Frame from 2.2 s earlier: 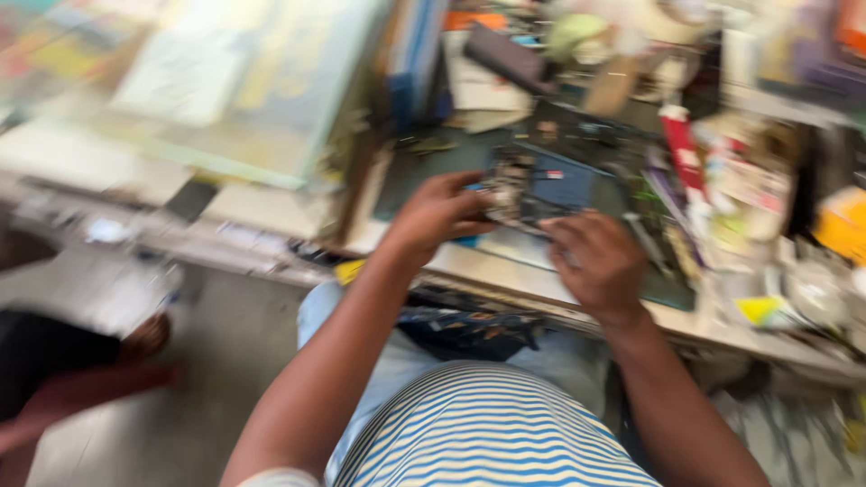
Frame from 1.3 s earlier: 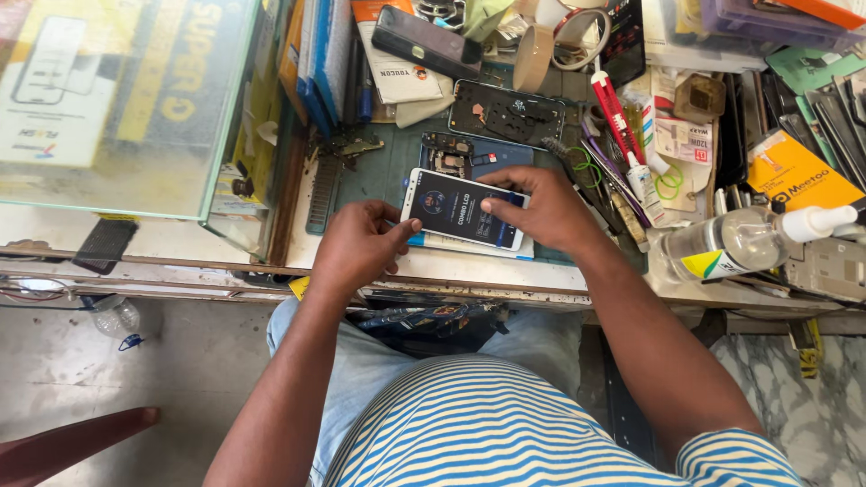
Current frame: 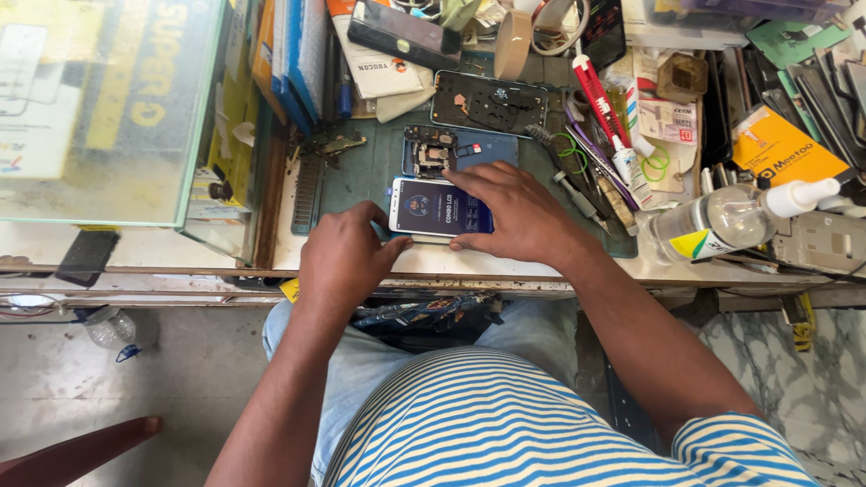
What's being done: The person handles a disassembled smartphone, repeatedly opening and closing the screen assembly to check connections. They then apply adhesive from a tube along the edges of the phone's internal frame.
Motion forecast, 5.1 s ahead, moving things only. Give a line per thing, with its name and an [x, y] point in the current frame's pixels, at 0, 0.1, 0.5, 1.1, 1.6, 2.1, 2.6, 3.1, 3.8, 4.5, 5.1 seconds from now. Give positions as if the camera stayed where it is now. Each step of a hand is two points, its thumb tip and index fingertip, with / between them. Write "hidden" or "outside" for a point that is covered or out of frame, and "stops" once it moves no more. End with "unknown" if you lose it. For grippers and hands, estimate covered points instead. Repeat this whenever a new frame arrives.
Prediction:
disassembled smartphone with white-edged screen: [447, 210] [448, 210] [447, 213] [448, 213] [447, 208] [448, 204] [449, 199] [449, 199] [437, 199] [447, 200] [460, 196]
left hand: [408, 244]/[384, 229] [408, 243]/[386, 230] [388, 192]/[379, 198] [391, 185]/[382, 197] [389, 177]/[382, 190] [364, 150]/[371, 174] [381, 172]/[375, 179] [395, 193]/[378, 179] [411, 251]/[391, 162] stops
right hand: [456, 252]/[449, 173] [455, 250]/[448, 173] [456, 252]/[448, 179] [454, 257]/[448, 179] [455, 252]/[447, 171] [456, 246]/[451, 164] [467, 238]/[468, 158] [479, 230]/[484, 155] [466, 228]/[467, 146] [483, 225]/[488, 139] [499, 222]/[511, 142]

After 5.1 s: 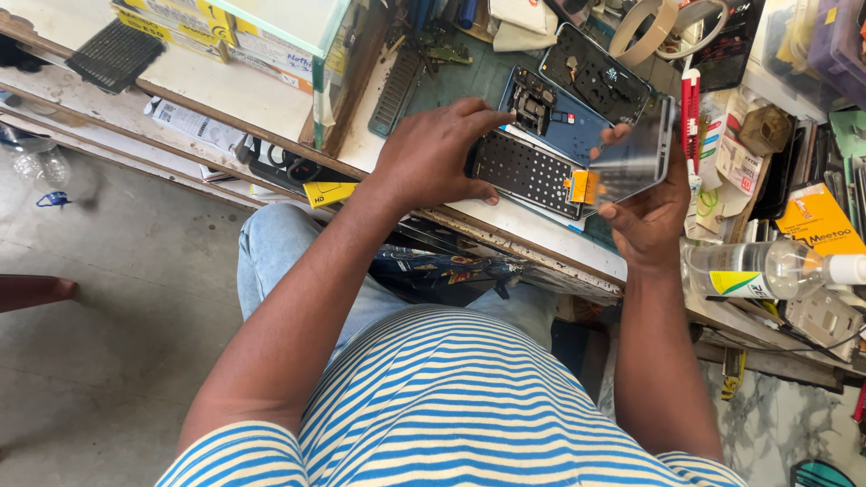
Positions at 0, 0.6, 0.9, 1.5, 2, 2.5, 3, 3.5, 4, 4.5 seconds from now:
disassembled smartphone with white-edged screen: [568, 170] [586, 172] [590, 174] [555, 170] [552, 172] [544, 176] stops
left hand: [489, 205]/[509, 112] [488, 208]/[506, 114] [487, 207]/[506, 116] [496, 204]/[518, 116] [516, 220]/[544, 93] [505, 210]/[538, 118] [494, 205]/[537, 119] [496, 202]/[533, 120] [491, 200]/[526, 117] [489, 201]/[521, 123]
right hand: [602, 212]/[648, 137] [618, 209]/[649, 141] [621, 211]/[658, 138] [574, 214]/[627, 119] [543, 217]/[565, 123] [541, 217]/[559, 125] [539, 218]/[551, 130] [536, 223]/[550, 134] [536, 222]/[552, 134] [537, 225]/[552, 140]

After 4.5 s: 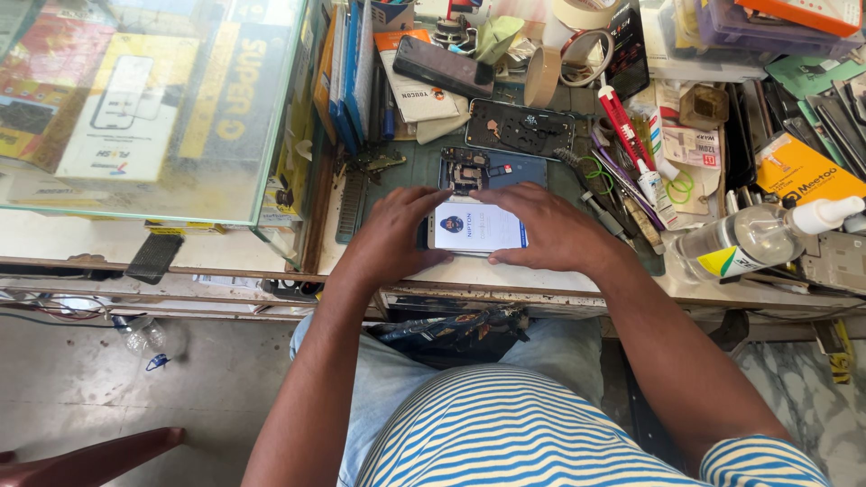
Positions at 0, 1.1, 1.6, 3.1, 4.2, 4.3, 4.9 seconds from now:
disassembled smartphone with white-edged screen: [482, 227] [512, 195] [493, 254] [522, 315] [503, 300] [499, 297] [503, 288]
left hand: [446, 260]/[446, 192] [462, 152]/[447, 108] [487, 243]/[497, 239] [534, 323]/[542, 314] [498, 285]/[525, 272] [485, 276]/[523, 275] [476, 281]/[491, 263]
right hand: [496, 265]/[478, 194] [552, 181]/[493, 183] [538, 242]/[492, 247] [528, 303]/[528, 287] [553, 288]/[555, 283] [549, 301]/[546, 298] [529, 314]/[516, 301]

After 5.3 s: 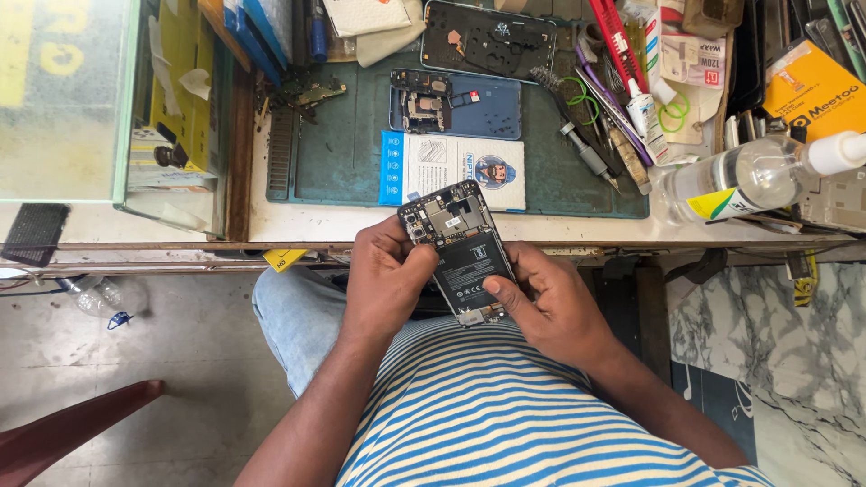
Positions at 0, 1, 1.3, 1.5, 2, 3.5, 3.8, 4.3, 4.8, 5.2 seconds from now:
disassembled smartphone with white-edged screen: [460, 253] [461, 244] [461, 242] [462, 242] [464, 243] [459, 163] [466, 168] stops
left hand: [429, 248]/[446, 240] [433, 230]/[444, 222] [434, 229]/[444, 221] [433, 229]/[443, 219] [434, 229]/[447, 223] [416, 199]/[391, 127] [416, 203]/[398, 137] [414, 210]/[401, 117] [379, 170]/[385, 139] [385, 149]/[383, 142]
right hand: [488, 284]/[476, 263] [501, 303]/[485, 247] [499, 299]/[483, 248] [495, 305]/[485, 245] [495, 303]/[485, 248] [517, 188]/[494, 162] [506, 215]/[499, 174] [510, 218]/[517, 133] [510, 219]/[512, 132] [499, 221]/[492, 142]

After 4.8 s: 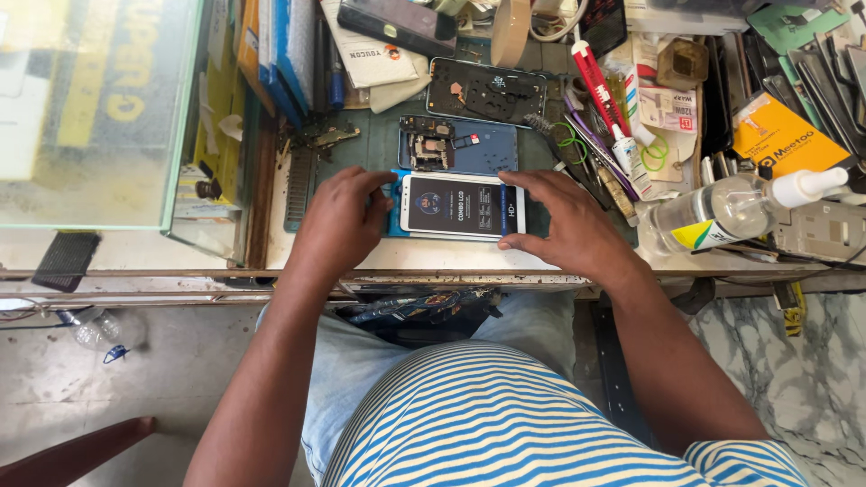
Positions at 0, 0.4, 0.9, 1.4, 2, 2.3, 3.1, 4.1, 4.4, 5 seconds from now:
disassembled smartphone with white-edged screen: [463, 207] [460, 207] [456, 208] [451, 207] [443, 203] [461, 194] [491, 188] [487, 189] [449, 195] [455, 198]
left hand: [388, 204]/[394, 178] [393, 187]/[390, 181] [400, 181]/[388, 187] [407, 167]/[399, 172] [383, 170]/[375, 175] [386, 173]/[377, 175] [388, 179]/[379, 181] [396, 190]/[384, 186] [423, 224]/[392, 158] [438, 247]/[429, 126]
right hand: [503, 249]/[504, 174] [493, 251]/[487, 182] [453, 253]/[445, 183] [447, 251]/[435, 179] [473, 229]/[466, 149] [497, 220]/[505, 126] [526, 219]/[541, 115] [523, 217]/[536, 118] [493, 219]/[488, 115] [456, 237]/[439, 154]

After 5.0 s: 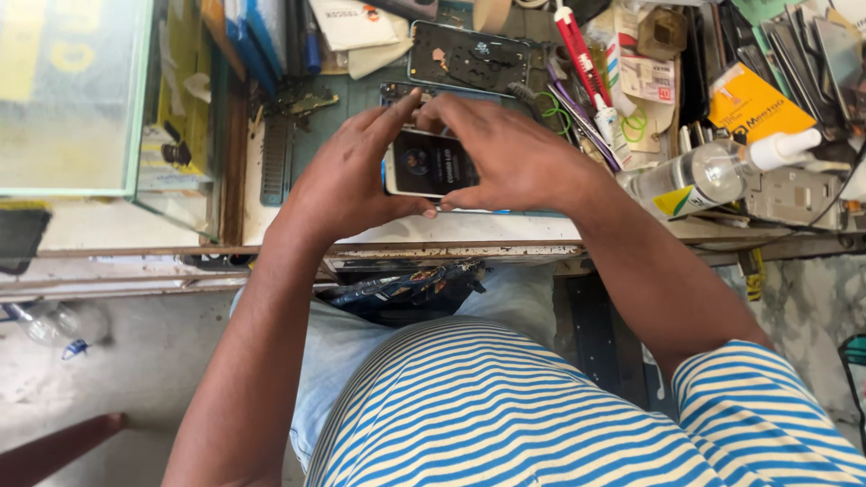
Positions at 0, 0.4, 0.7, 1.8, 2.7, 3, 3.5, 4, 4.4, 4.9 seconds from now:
disassembled smartphone with white-edged screen: [444, 166] [448, 166] [449, 165] [457, 166] [460, 161] [460, 160] [458, 162] [453, 164] [456, 167] [456, 173]
white adhesive tube: [612, 131] [612, 131] [612, 131] hidden [639, 80] [593, 198] [611, 189] [631, 175] [589, 171] [584, 176]
left hand: [428, 219]/[414, 88] [426, 209]/[423, 128] [420, 205]/[422, 126] [428, 201]/[432, 126] [433, 199]/[437, 123] [434, 194]/[435, 122] [430, 198]/[432, 122] [424, 203]/[425, 125] [426, 203]/[424, 127] [424, 211]/[425, 136]
right hand: [446, 208]/[425, 119] [454, 208]/[448, 133] [482, 214]/[467, 133] [605, 100]/[619, 80] [646, 56]/[664, 49] [628, 164]/[607, 164] [637, 150]/[630, 159] [685, 113]/[654, 125] [599, 128]/[621, 133] [615, 140]/[585, 143]

